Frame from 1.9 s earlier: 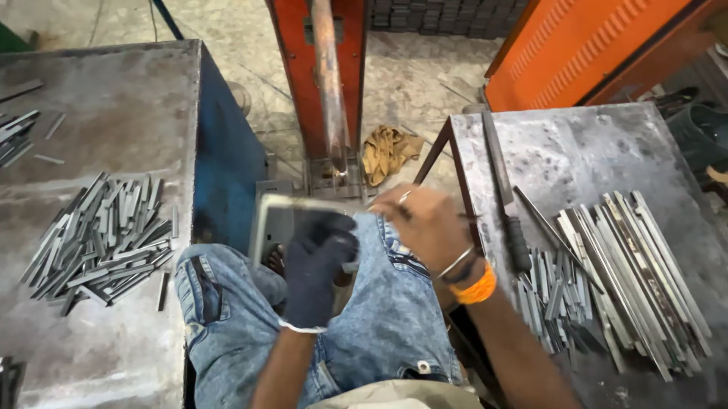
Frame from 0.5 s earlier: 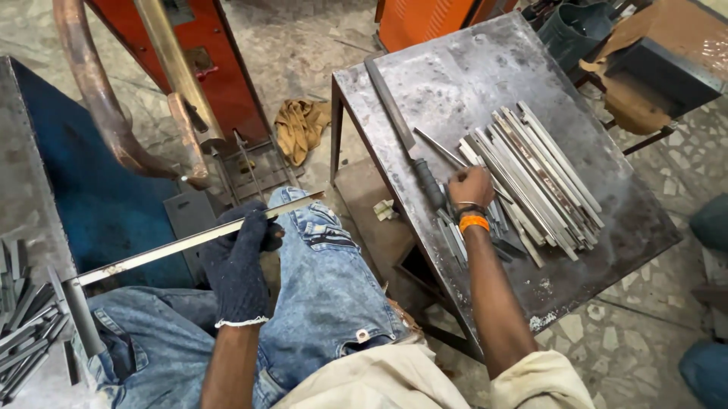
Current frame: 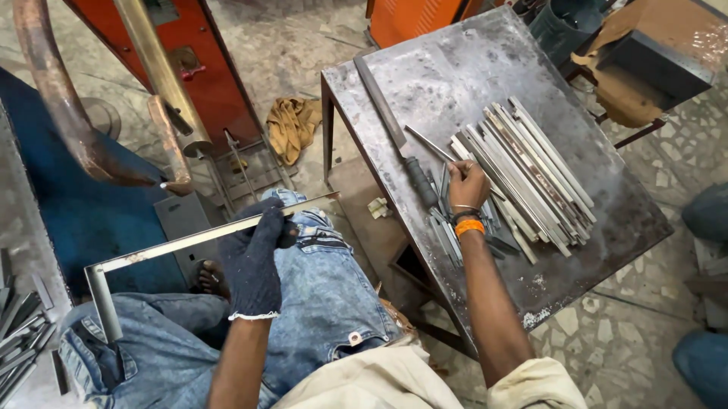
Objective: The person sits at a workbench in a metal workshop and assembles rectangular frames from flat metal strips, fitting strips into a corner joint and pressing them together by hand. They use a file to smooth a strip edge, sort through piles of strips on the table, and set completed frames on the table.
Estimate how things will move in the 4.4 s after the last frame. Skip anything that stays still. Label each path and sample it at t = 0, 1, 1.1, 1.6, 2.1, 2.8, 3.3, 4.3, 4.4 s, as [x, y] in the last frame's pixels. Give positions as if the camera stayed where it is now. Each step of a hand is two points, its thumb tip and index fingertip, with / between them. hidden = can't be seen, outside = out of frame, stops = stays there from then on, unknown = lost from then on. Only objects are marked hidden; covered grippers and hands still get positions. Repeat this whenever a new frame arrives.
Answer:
metal strip frame: [205, 236] [203, 239] [203, 239] [194, 245] [168, 264] [17, 313] [0, 295] [32, 282] [35, 280]
short metal strip: hidden hidden hidden hidden [391, 178] [203, 220] [189, 201] [197, 205] [200, 207]
left hand: [273, 213]/[278, 205] [272, 217]/[276, 207] [271, 217]/[275, 206] [265, 221]/[269, 212] [239, 229]/[244, 216] [92, 263]/[103, 250] [79, 239]/[93, 231] [96, 235]/[115, 228] [103, 236]/[114, 225]
right hand: [450, 165]/[455, 168] [445, 169]/[449, 169] [443, 172]/[446, 170] [431, 166]/[437, 166] [396, 178]/[400, 165] [210, 244]/[201, 204] [195, 220]/[191, 184] [198, 219]/[197, 183] [202, 221]/[201, 187]

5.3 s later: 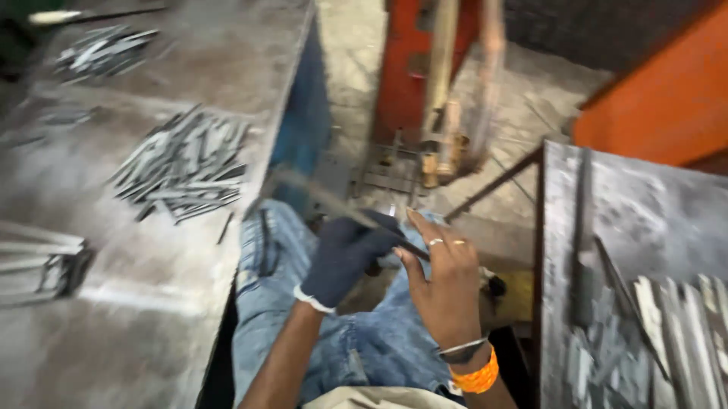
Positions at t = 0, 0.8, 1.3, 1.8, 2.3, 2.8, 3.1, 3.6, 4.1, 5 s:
metal strip frame: [347, 212] [329, 193] [393, 224] [389, 210] [355, 230] [371, 285] [379, 289] [378, 279] [380, 269] [537, 269]
short metal strip: hidden hidden [480, 250] [454, 191] [406, 217] [407, 171] [419, 174] [415, 172] [415, 169] hidden
long dark metal strip: [629, 304] [629, 304] [629, 304] [624, 289] [680, 264] [466, 312] [461, 315] [454, 307] [453, 303] [584, 211]
left hand: [388, 236]/[394, 241] [349, 211]/[350, 201] [383, 237]/[391, 213] [366, 229]/[372, 214] [358, 242]/[364, 227] [379, 274]/[368, 221] [389, 282]/[374, 224] [389, 275]/[375, 223] [390, 270]/[378, 216] [456, 198]/[452, 174]
right hand: [400, 249]/[417, 212] [371, 240]/[370, 228] [409, 230]/[398, 219] [615, 275]/[620, 270] [659, 270]/[692, 268] [451, 273]/[471, 232] [439, 262]/[457, 221] [435, 258]/[455, 217] [434, 254]/[456, 215] [501, 200]/[491, 179]

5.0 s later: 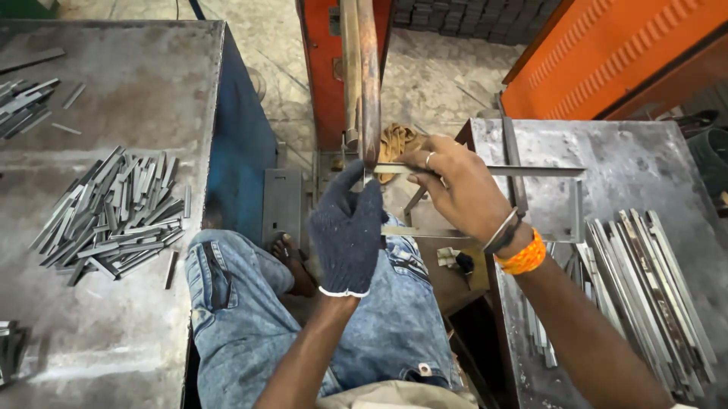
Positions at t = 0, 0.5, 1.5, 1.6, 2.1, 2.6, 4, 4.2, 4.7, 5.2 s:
metal strip frame: [461, 234] [466, 229] [456, 232] [447, 246] [339, 311] [289, 280] [266, 280] [253, 262] [244, 248] [248, 238]
short metal strip: hidden hidden hidden hidden [451, 266] [407, 235] [388, 228] [384, 213] [374, 202] [373, 200]
long dark metal strip: [478, 170] [483, 168] [475, 167] [473, 185] [356, 241] [293, 212] [263, 205] [254, 186] [244, 170] [246, 162]
left hand: [374, 184]/[368, 162] [377, 184]/[368, 165] [377, 186]/[327, 147] [363, 206]/[334, 169] [384, 239]/[386, 226] [345, 212]/[356, 200] [273, 172]/[304, 187] [271, 158]/[304, 176] [266, 143]/[294, 175] [271, 139]/[296, 172]
right hand: [417, 178]/[404, 160] [421, 177]/[405, 160] [414, 178]/[399, 158] [410, 189]/[397, 171] [311, 243]/[291, 233] [400, 232]/[410, 202] [384, 218]/[392, 197] [380, 218]/[390, 187] [373, 200]/[377, 175] [372, 191]/[377, 176]

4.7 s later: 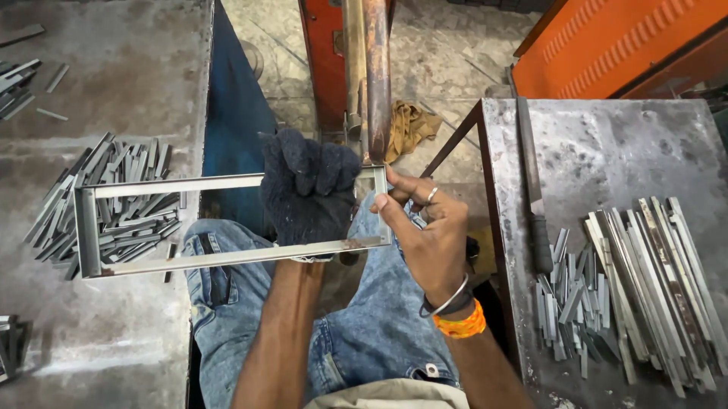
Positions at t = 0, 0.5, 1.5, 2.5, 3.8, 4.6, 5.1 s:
metal strip frame: [239, 257] [236, 237] [245, 250] [31, 362] hidden hidden hidden
short metal strip: [382, 204] [381, 201] [392, 206] [82, 270] hidden hidden hidden
long dark metal strip: [233, 182] [237, 172] [255, 176] [49, 350] hidden hidden hidden
short metal strip: hidden hidden hidden hidden [383, 240] [430, 236] [419, 236]
left hand: [261, 138]/[293, 175] [267, 133]/[296, 170] [278, 135]/[310, 172] [125, 329]/[110, 326] [398, 216]/[402, 203] [444, 218]/[449, 209] [431, 218]/[436, 207]
right hand: [381, 201]/[385, 173] [380, 191]/[385, 173] [387, 197]/[419, 174] [314, 264]/[319, 266] [530, 232]/[531, 229] [605, 252]/[608, 251] [596, 252]/[605, 257]

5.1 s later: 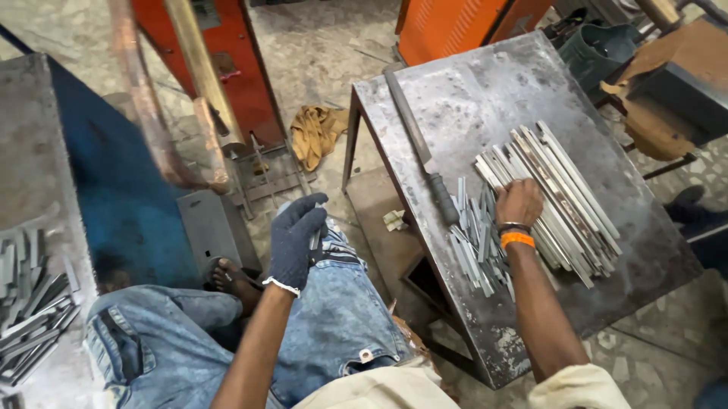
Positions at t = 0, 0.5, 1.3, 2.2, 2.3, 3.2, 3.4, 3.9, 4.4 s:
short metal strip: [316, 233] [305, 231] [225, 224] [207, 203] [209, 202] [205, 210] [235, 230] [291, 231] [301, 233]
bent long metal strip: hidden [510, 212] [402, 194] [202, 183] [201, 185] [236, 191] [380, 191] [399, 125] [401, 140]
left hand: [320, 212]/[325, 200] [308, 209]/[313, 197] [235, 227]/[216, 209] [210, 206]/[200, 191] [212, 205]/[202, 192] [213, 217]/[188, 195] [243, 237]/[227, 215] [293, 240]/[289, 222] [304, 222]/[305, 206]
right hand: [499, 188]/[507, 190] [508, 197]/[509, 196] [409, 146]/[398, 142] [237, 192]/[227, 180] [238, 189]/[231, 179] [250, 193]/[244, 178] [350, 147]/[357, 136] [394, 113]/[402, 97] [474, 162]/[480, 158]

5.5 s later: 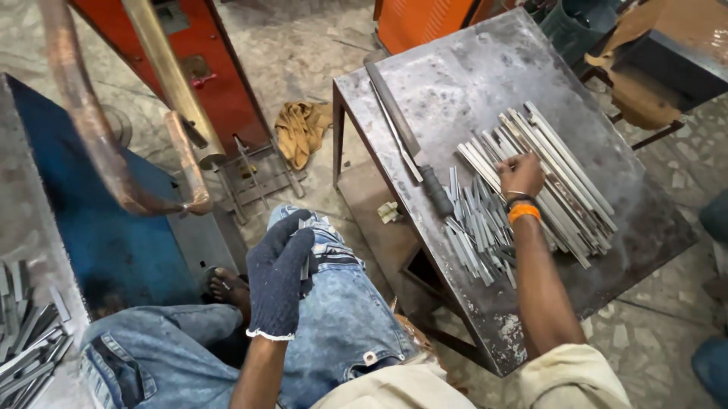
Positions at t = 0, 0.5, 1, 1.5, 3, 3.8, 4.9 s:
short metal strip: [305, 256] [202, 257] [178, 239] [177, 229] [92, 305] [77, 345] [79, 337]
long metal strip: [518, 187] [413, 185] [287, 188] [292, 176] [199, 251] [200, 273] [200, 270]
left hand: [306, 233]/[311, 220] [212, 264]/[204, 249] [186, 250]/[153, 226] [181, 238]/[166, 221] [172, 301]/[180, 280] [232, 256]/[243, 250] [232, 254]/[247, 252]
right hand: [500, 166]/[505, 166] [363, 168]/[354, 157] [222, 218]/[207, 205] [231, 209]/[216, 194] [272, 243]/[277, 239] [449, 182]/[456, 182] [443, 185]/[451, 178]

